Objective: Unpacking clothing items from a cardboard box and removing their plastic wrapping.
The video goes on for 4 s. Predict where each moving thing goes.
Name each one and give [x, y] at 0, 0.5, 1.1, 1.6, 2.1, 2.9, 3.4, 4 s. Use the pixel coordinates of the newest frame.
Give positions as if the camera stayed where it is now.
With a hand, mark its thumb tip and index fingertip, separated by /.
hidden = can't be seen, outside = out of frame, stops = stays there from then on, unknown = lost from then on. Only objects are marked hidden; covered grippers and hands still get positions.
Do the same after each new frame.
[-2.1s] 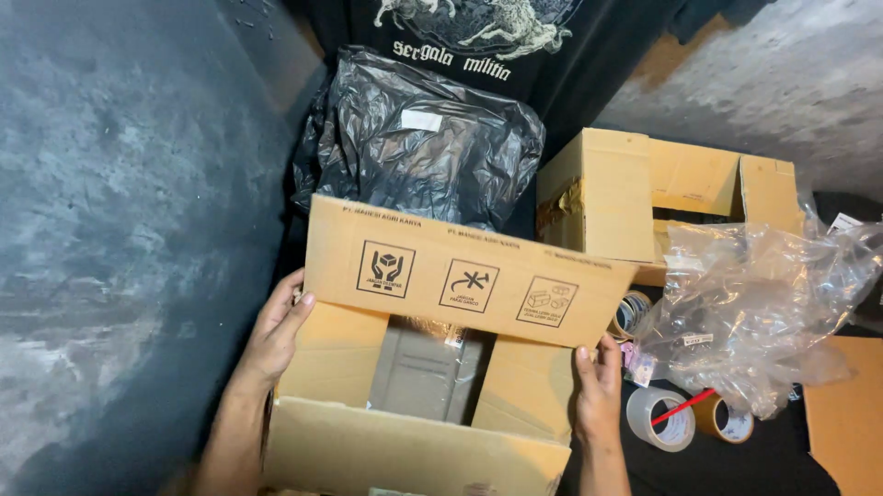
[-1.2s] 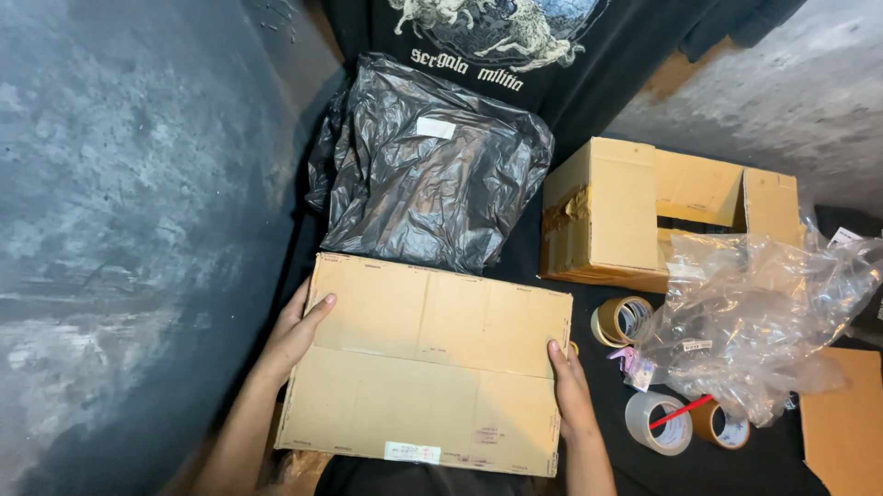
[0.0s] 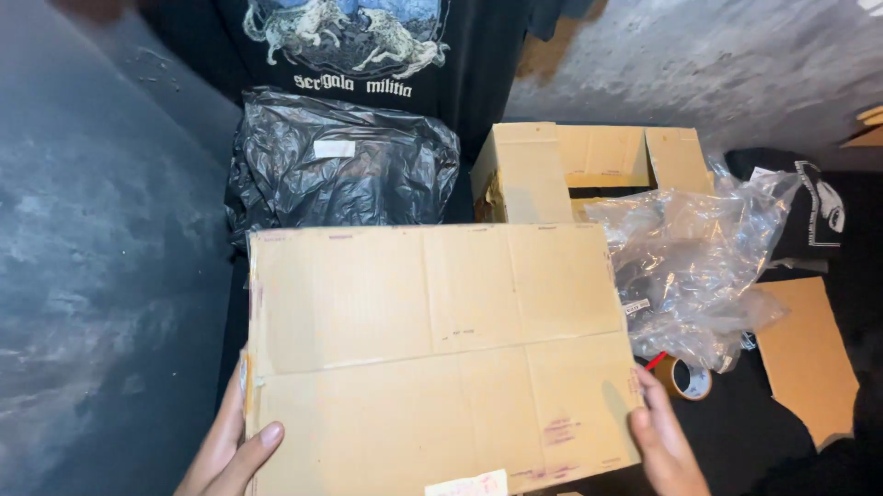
large cardboard box with white sticker: [439, 358] [602, 197] [669, 154] [584, 146] stops
left hand: [280, 427]/[262, 340] [440, 258]/[403, 172] [571, 170]/[541, 124] [408, 341]/[412, 323] [333, 392]/[309, 365] [327, 369]/[304, 354] [324, 365]/[305, 350] [323, 361]/[304, 348]
right hand: [641, 414]/[630, 368] [846, 266]/[831, 232] [873, 220]/[837, 201] [503, 349]/[500, 334] [469, 329]/[463, 312] [423, 305]/[421, 302] stops

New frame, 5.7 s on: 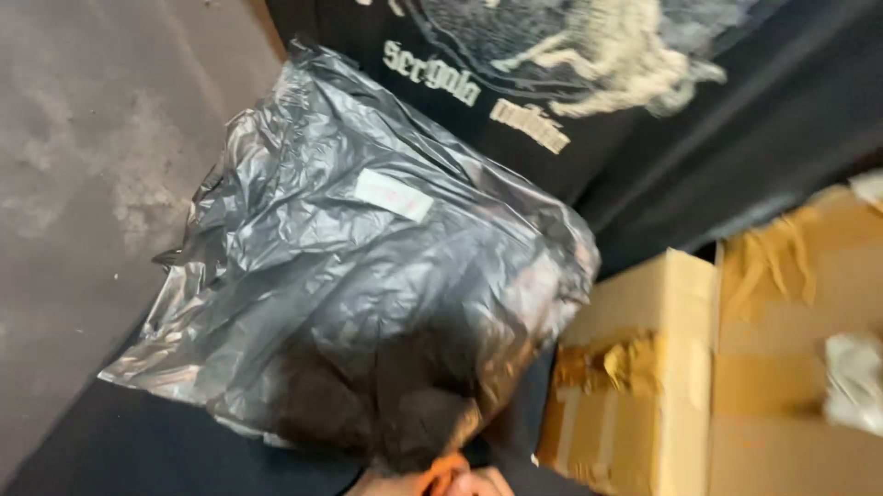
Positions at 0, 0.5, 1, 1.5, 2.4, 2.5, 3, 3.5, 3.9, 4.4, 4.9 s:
black plastic bag: [373, 269] [373, 269] [340, 329] outside outside outside outside outside outside outside outside
left hand: [467, 433]/[453, 447] [395, 495]/[396, 489] outside/[204, 464] outside outside outside outside [269, 427]/[226, 368] outside outside outside/[379, 458]
right hand: [460, 468]/[452, 468] [397, 488]/[414, 455] outside/[353, 488] outside outside outside outside outside outside outside outside

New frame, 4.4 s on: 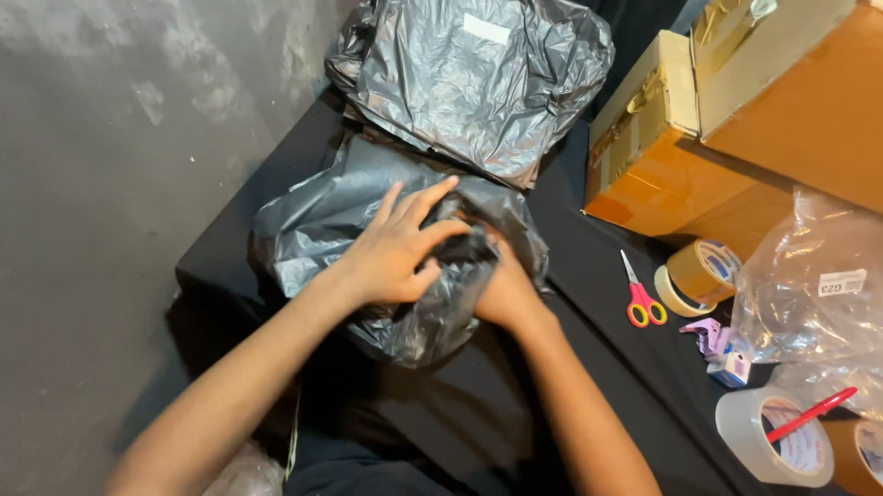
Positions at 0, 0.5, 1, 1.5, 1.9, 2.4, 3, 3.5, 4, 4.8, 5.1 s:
black plastic bag: [393, 248] [415, 260] [417, 255] [424, 260] [414, 264] [308, 250] [261, 242] [275, 244] stops
dark garment in clear plastic wrap: hidden hidden [530, 259] [515, 300] [522, 301] [515, 281] [486, 291] [474, 319] [472, 315] [493, 321] [493, 321]
clear tape roll: [773, 435] [773, 435] [773, 435] [773, 435] [773, 435] [773, 435] [773, 435] [773, 435] [760, 412] [606, 287] [544, 241]
red pen: [810, 415] [810, 415] [810, 415] [810, 415] [810, 415] [810, 415] [810, 415] [810, 415] [810, 415] [636, 256] [562, 208]
left hand: [438, 265]/[464, 226] [470, 216]/[485, 194] [472, 345]/[487, 327] [432, 311]/[425, 291] [338, 205]/[332, 177] [319, 175]/[310, 130] [405, 205]/[383, 196] [479, 239]/[489, 230] [472, 240]/[480, 232] [543, 244]/[528, 190] [543, 247]/[533, 209]
right hand: [475, 269]/[485, 236] [484, 257]/[499, 220] [574, 208]/[595, 197] [545, 259]/[613, 216] [556, 270]/[625, 225] [578, 261]/[588, 216] [547, 277]/[545, 247] [597, 287]/[600, 263] [738, 406]/[759, 409] [592, 306]/[611, 277] [532, 269]/[547, 232]

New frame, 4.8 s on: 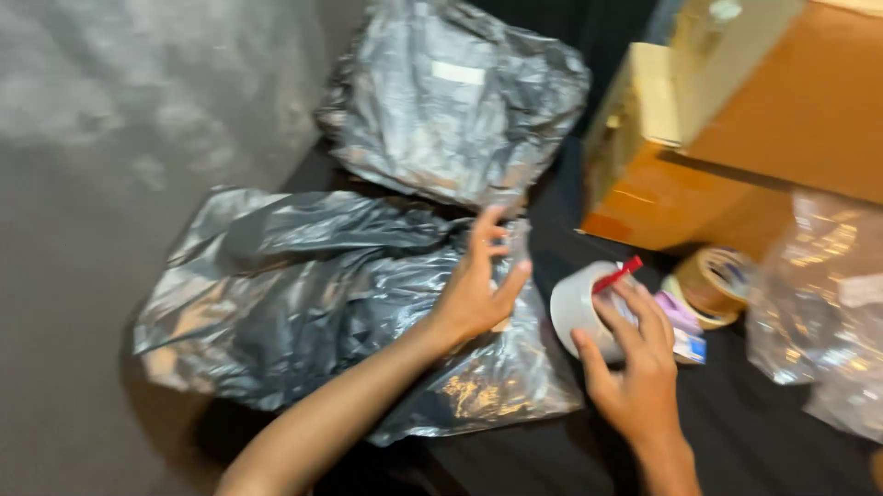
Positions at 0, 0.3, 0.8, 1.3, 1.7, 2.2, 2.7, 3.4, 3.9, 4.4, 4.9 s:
dark garment in clear plastic wrap: [469, 351] [469, 351] [469, 351] [469, 351] [469, 351] [444, 349] [436, 343] [444, 344] [451, 345] stops
clear tape roll: [590, 310] [527, 267] [551, 280] [553, 283] [579, 267] stops
red pen: [617, 276] [535, 233] [629, 244] [640, 286] stops
white sticker label: [498, 296] [498, 296] [498, 296] [498, 296] [498, 296] [498, 296] [460, 305] [476, 307] [570, 287] [596, 298] [601, 310]
left hand: [525, 270]/[505, 217] [525, 273]/[517, 235] [549, 322]/[531, 245] [545, 332]/[544, 245] [470, 255]/[494, 227] [445, 281]/[485, 257] [450, 282]/[482, 270] [456, 285]/[477, 274] [474, 292]/[479, 272] [475, 284]/[480, 270] [475, 283]/[480, 269]
right hand: [578, 332]/[593, 299] [515, 296]/[527, 257] [647, 264]/[632, 232] [569, 300]/[607, 239] [554, 291]/[612, 230] [497, 298]/[488, 284] [483, 299]/[481, 288] [497, 293]/[495, 287] [585, 270]/[592, 264] [603, 286]/[607, 281] [610, 291]/[612, 289]

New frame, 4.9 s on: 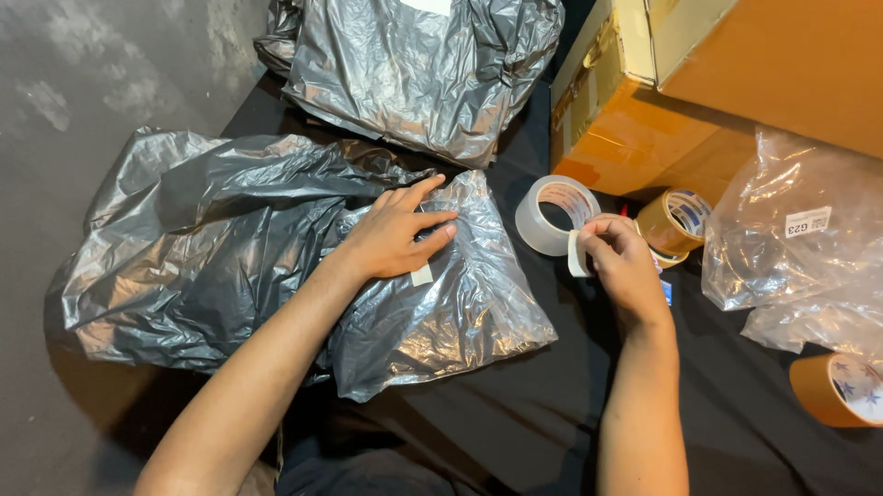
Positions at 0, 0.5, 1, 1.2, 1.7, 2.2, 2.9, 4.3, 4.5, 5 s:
black plastic bag: [207, 248] [207, 248] [207, 248] [207, 248] [207, 248] [229, 264] [213, 247] stops
dark garment in clear plastic wrap: [439, 296] [436, 296] [428, 294] [427, 294] [416, 295] [436, 287] [437, 286] [429, 300] stops
clear tape roll: [556, 215] [556, 215] [567, 216] [588, 213] stops
white sticker label: [577, 254] [575, 251] [582, 240] [601, 239] stops
left hand: [449, 232]/[453, 218] [437, 222]/[450, 217] [407, 187]/[433, 182] [410, 191]/[432, 184] [379, 170]/[399, 158] [316, 214]/[309, 183] [411, 231]/[421, 213] [412, 243]/[404, 217] [414, 243]/[414, 224] [414, 256]/[430, 231]
right hand: [582, 235]/[583, 234] [574, 235]/[588, 204] [557, 240]/[583, 229] [572, 236]/[603, 229] [456, 275]/[468, 232] [492, 280]/[503, 235] [453, 238]/[461, 203] [453, 253]/[453, 232] [458, 253]/[461, 202] [460, 255]/[464, 200]

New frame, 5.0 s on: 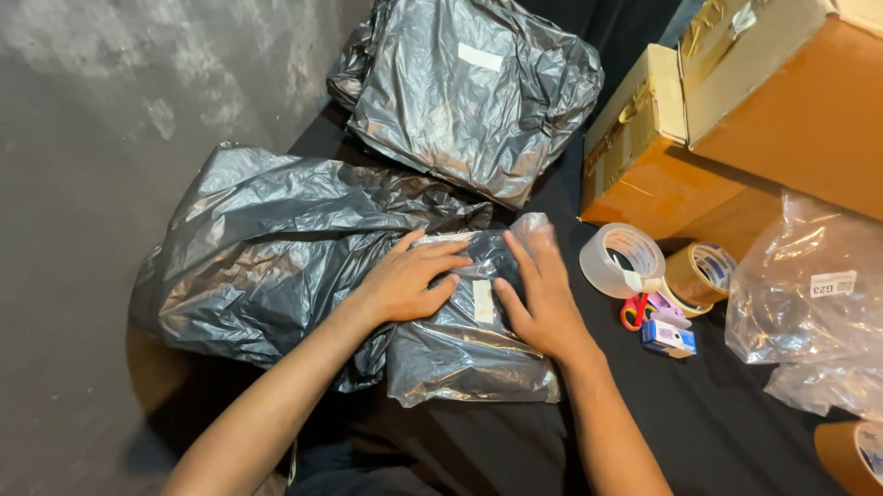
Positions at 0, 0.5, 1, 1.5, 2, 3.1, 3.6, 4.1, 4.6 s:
left hand: [456, 281]/[471, 259] [464, 283]/[463, 225] [471, 284]/[467, 225] [468, 283]/[468, 243] [468, 283]/[468, 247] [467, 284]/[468, 228] [467, 247]/[479, 223] [219, 132]/[206, 95] [373, 174]/[370, 129]
right hand: [499, 284]/[507, 233] [483, 291]/[494, 234] [482, 293]/[487, 260] [481, 294]/[498, 235] [484, 293]/[492, 268] [482, 292]/[490, 256] [529, 254]/[539, 226] [499, 243]/[520, 198] [541, 232]/[557, 196]

